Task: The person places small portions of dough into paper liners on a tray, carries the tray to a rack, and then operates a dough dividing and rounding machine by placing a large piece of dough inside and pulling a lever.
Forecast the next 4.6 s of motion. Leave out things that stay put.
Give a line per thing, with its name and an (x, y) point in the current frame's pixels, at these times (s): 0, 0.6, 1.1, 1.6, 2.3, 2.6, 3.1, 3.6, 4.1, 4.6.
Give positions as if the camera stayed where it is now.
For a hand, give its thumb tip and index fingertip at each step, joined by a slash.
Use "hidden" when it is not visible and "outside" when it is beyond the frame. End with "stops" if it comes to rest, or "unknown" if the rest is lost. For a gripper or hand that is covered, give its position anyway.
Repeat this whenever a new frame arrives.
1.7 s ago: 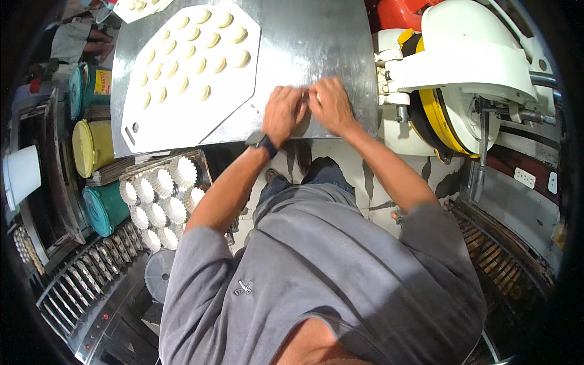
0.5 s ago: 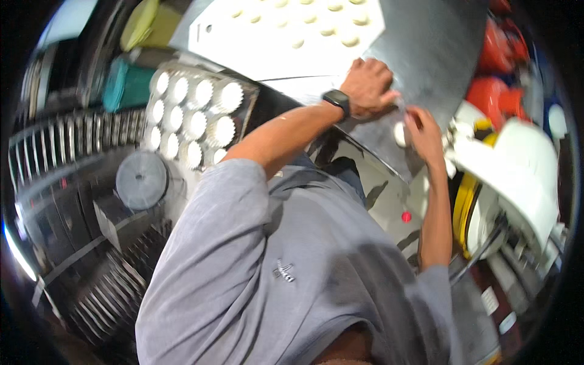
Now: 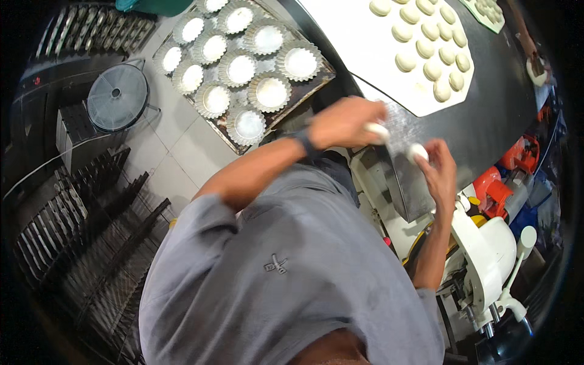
small dough ball: (418, 153) (302, 59) stops
small dough ball: (376, 133) hidden hidden hidden (275, 91) stops
small dough ball: (442, 90) (442, 90) (449, 106) (430, 194) hidden hidden hidden hidden (428, 194) (421, 198)
left hand: (374, 134)/(377, 117) (285, 94)/(291, 78) (452, 84)/(466, 84) (423, 150)/(432, 141) (415, 161)/(421, 158) (420, 151)/(429, 149) (417, 149)/(433, 148) (418, 148)/(434, 148) (411, 147)/(430, 148) (406, 147)/(423, 148)
right hand: (414, 156)/(422, 150) (376, 65)/(383, 55) (443, 106)/(452, 100) (431, 187)/(437, 185) (432, 169)/(434, 169) (430, 183)/(433, 182) (428, 182)/(431, 183) (429, 182)/(432, 182) (428, 186)/(430, 186) (422, 188)/(426, 188)

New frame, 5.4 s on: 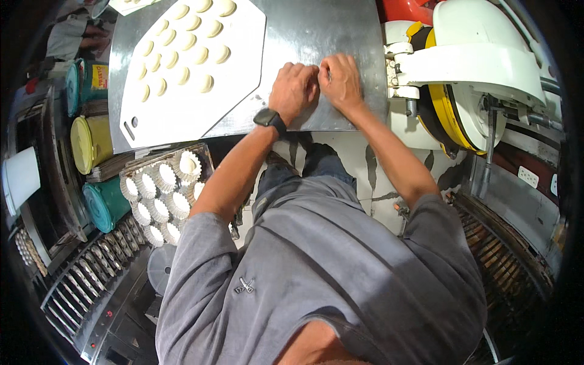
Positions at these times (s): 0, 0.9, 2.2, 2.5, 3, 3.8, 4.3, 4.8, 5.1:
small dough ball: (329, 76) (352, 95) (186, 162) (163, 177) stops
small dough ball: hidden (295, 98) (186, 195) (183, 196) (178, 204) stops
small dough ball: (204, 83) (204, 83) (204, 83) (204, 83) (203, 81) hidden hidden (141, 206) (141, 212)
small dough ball: (220, 54) (220, 54) (220, 54) (220, 54) (226, 52) hidden hidden (126, 185) (129, 190)
small dough ball: (199, 55) (199, 55) (199, 55) (199, 55) (199, 55) (195, 60) (146, 185) stops
small dough ball: (182, 75) (182, 75) (182, 75) (182, 75) (182, 75) (176, 85) (160, 201) (159, 208) (159, 208)
left hand: (311, 84)/(314, 72) (312, 97)/(307, 82) (195, 191)/(183, 189) (184, 200)/(175, 192) (204, 87)/(192, 89) (179, 83)/(173, 86) (163, 200)/(157, 201) (145, 207)/(139, 206) (142, 208)/(133, 205)
right hand: (325, 71)/(328, 69) (343, 83)/(347, 82) (196, 158)/(187, 144) (169, 169)/(165, 166) (224, 50)/(228, 35) (198, 60)/(200, 48) (150, 184)/(145, 175) (131, 181)/(126, 179) (134, 167)/(126, 165)

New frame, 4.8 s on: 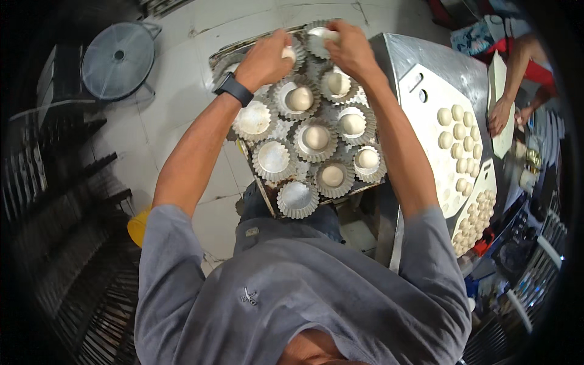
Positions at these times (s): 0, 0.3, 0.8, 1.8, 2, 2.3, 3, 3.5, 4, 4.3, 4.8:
metal tray of fluted cups: (306, 120) (306, 120) (306, 120) (306, 120) (306, 120) (306, 120) (306, 120) (307, 117) (303, 112) (324, 105) (232, 106)
small dough ball: (367, 160) (367, 160) (367, 160) (367, 160) (367, 160) (367, 160) (367, 160) (367, 160) (367, 159) (386, 163) (306, 170)
small dough ball: (332, 175) (332, 175) (332, 175) (332, 175) (332, 175) (332, 175) (332, 175) (332, 175) (331, 174) (346, 173) (259, 187)
small dough ball: (351, 124) (351, 124) (351, 124) (351, 124) (351, 124) (351, 124) (351, 124) (351, 124) (351, 121) (373, 120) (279, 116)
small dough ball: (316, 137) (316, 137) (316, 137) (316, 137) (316, 137) (316, 137) (316, 137) (316, 137) (312, 138) (330, 132) (229, 141)
small dough ball: (288, 55) (283, 58) (283, 58) (283, 58) (283, 58) (283, 58) (283, 58) (283, 58) (273, 61) (300, 54) (170, 58)
small dough ball: (330, 37) (323, 41) (323, 41) (323, 41) (323, 41) (323, 41) (323, 41) (323, 41) (318, 40) (345, 37) (227, 15)
small dough ball: (337, 83) (337, 83) (337, 83) (337, 83) (337, 83) (337, 83) (337, 83) (337, 83) (333, 82) (359, 79) (249, 64)
small dough ball: (299, 99) (299, 99) (299, 99) (299, 99) (299, 99) (299, 99) (299, 99) (299, 99) (292, 96) (318, 90) (204, 93)
small dough ball: (444, 116) (444, 116) (438, 108) (306, 203) (292, 200) (271, 195) (259, 120) (259, 120) (250, 123) (267, 114) (156, 134)
small dough ball: (445, 140) (445, 140) (445, 140) (317, 199) (302, 198) (300, 201) (300, 201) (300, 201) (297, 198) (305, 193) (221, 214)
small dough ball: (459, 131) (459, 131) (452, 123) (361, 147) (334, 155) (296, 151) (236, 76) (244, 77) (232, 73) (253, 56) (146, 76)
small dough ball: (457, 151) (457, 151) (447, 145) (418, 132) (312, 166) (277, 162) (281, 162) (281, 162) (271, 165) (284, 159) (183, 178)
left hand: (284, 60)/(281, 44) (289, 58)/(296, 43) (438, 111)/(435, 93) (325, 201)/(316, 186) (305, 202)/(297, 190) (280, 198)/(272, 184) (254, 148)/(240, 133) (273, 189)/(268, 178) (261, 173)/(266, 177) (274, 170)/(272, 170) (195, 194)/(188, 193)
right hand: (328, 42)/(328, 30) (355, 58)/(358, 45) (452, 127)/(458, 125) (421, 132)/(424, 119) (317, 166)/(319, 147) (285, 161)/(286, 140) (234, 80)/(231, 66) (384, 140)/(399, 128) (388, 140)/(386, 133) (414, 134)/(397, 132) (363, 138)/(366, 112)

